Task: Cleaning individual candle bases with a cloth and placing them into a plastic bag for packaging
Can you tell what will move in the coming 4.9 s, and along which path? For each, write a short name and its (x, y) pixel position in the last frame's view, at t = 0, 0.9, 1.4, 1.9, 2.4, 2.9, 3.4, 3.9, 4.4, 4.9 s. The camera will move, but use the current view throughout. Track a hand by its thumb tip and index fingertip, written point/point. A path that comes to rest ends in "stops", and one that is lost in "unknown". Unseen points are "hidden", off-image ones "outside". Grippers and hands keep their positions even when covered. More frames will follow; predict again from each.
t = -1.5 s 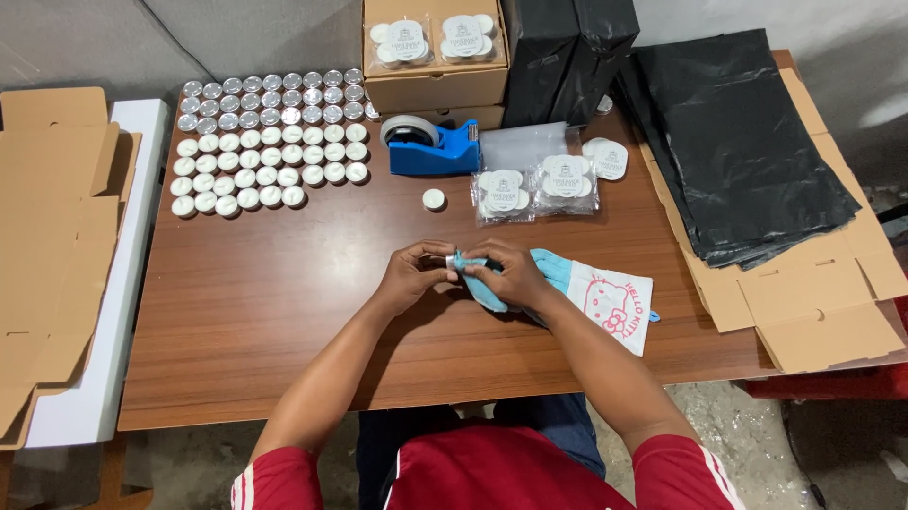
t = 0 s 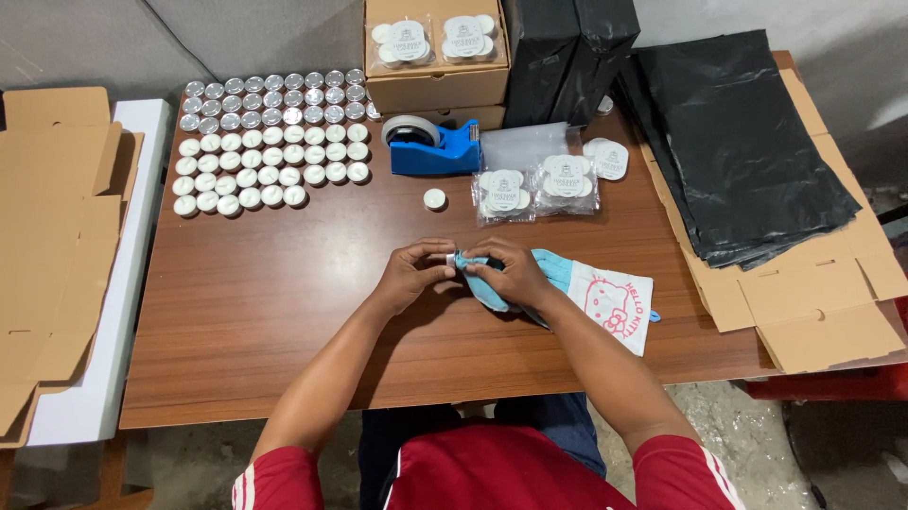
left hand: (456, 272)/(453, 247) (456, 275)/(454, 245) (457, 264)/(457, 242) (454, 264)/(454, 246) (447, 252)/(451, 237) (452, 264)/(453, 243) stops

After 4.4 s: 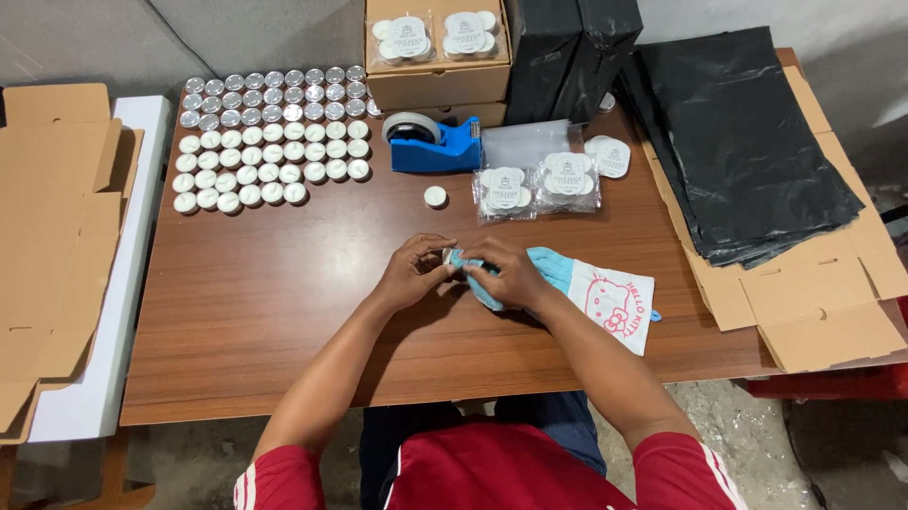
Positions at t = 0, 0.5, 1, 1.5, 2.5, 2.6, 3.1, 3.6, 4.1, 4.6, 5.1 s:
white tealight candle in metal cup: (451, 258) (451, 261) (450, 256) (453, 263) (452, 261) (456, 260) (437, 234) (408, 200) stops
white tealight candle in metal cup: (294, 193) (294, 193) (294, 193) (294, 193) (294, 193) (294, 193) (294, 193) (294, 193) (294, 193) (301, 204) (371, 240)
left hand: (450, 266)/(454, 238) (453, 269)/(454, 242) (454, 274)/(452, 241) (457, 279)/(460, 249) (459, 279)/(453, 252) (460, 274)/(456, 250) (441, 241)/(433, 220) (416, 211)/(400, 183) (377, 214)/(361, 191) (325, 212)/(308, 215) (381, 246)/(368, 222)
right hand: (464, 265)/(461, 259) (460, 272)/(455, 265) (467, 260)/(467, 248) (467, 270)/(466, 260) (466, 269)/(464, 260) (473, 264)/(470, 255) (478, 261)/(474, 250) (479, 262)/(475, 251) (487, 253)/(484, 243) (489, 257)/(486, 246) (485, 277)/(482, 257)

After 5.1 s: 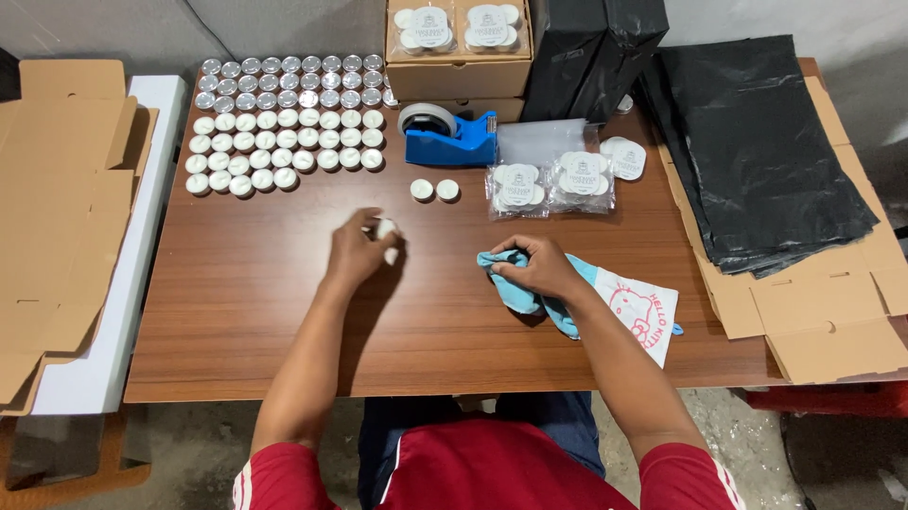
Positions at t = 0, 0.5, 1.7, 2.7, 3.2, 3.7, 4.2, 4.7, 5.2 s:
white tealight candle in metal cup: (384, 229) (466, 256) (467, 255) (467, 257) (466, 255) (468, 256) (466, 259) stops
left hand: (391, 236)/(379, 212) (471, 268)/(470, 242) (468, 265)/(469, 245) (467, 268)/(468, 246) (466, 265)/(467, 244) (466, 269)/(470, 245) (470, 270)/(470, 246) (470, 281)/(466, 250) (474, 280)/(471, 252)
right hand: (495, 273)/(493, 253) (486, 254)/(479, 241) (481, 259)/(478, 250) (481, 249)/(478, 240) (479, 271)/(477, 260) (483, 256)/(481, 248) (480, 257)/(476, 248) (483, 267)/(481, 258) (486, 252)/(476, 245)

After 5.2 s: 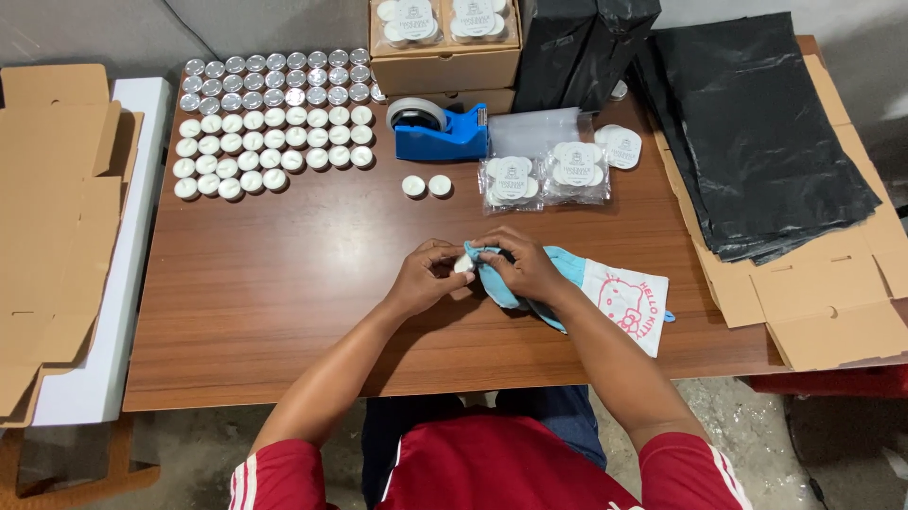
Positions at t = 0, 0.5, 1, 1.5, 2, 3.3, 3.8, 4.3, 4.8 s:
left hand: (470, 276)/(466, 248) (479, 278)/(469, 248) (468, 268)/(465, 241) (466, 270)/(465, 242) (467, 270)/(466, 243) (461, 274)/(468, 246) (453, 268)/(471, 237) stops
right hand: (480, 248)/(470, 241) (485, 246)/(477, 238) (478, 261)/(474, 251) (478, 250)/(475, 243) (477, 263)/(474, 254) (467, 269)/(463, 261) (466, 267)/(461, 259) (473, 256)/(469, 247) (474, 262)/(474, 249)

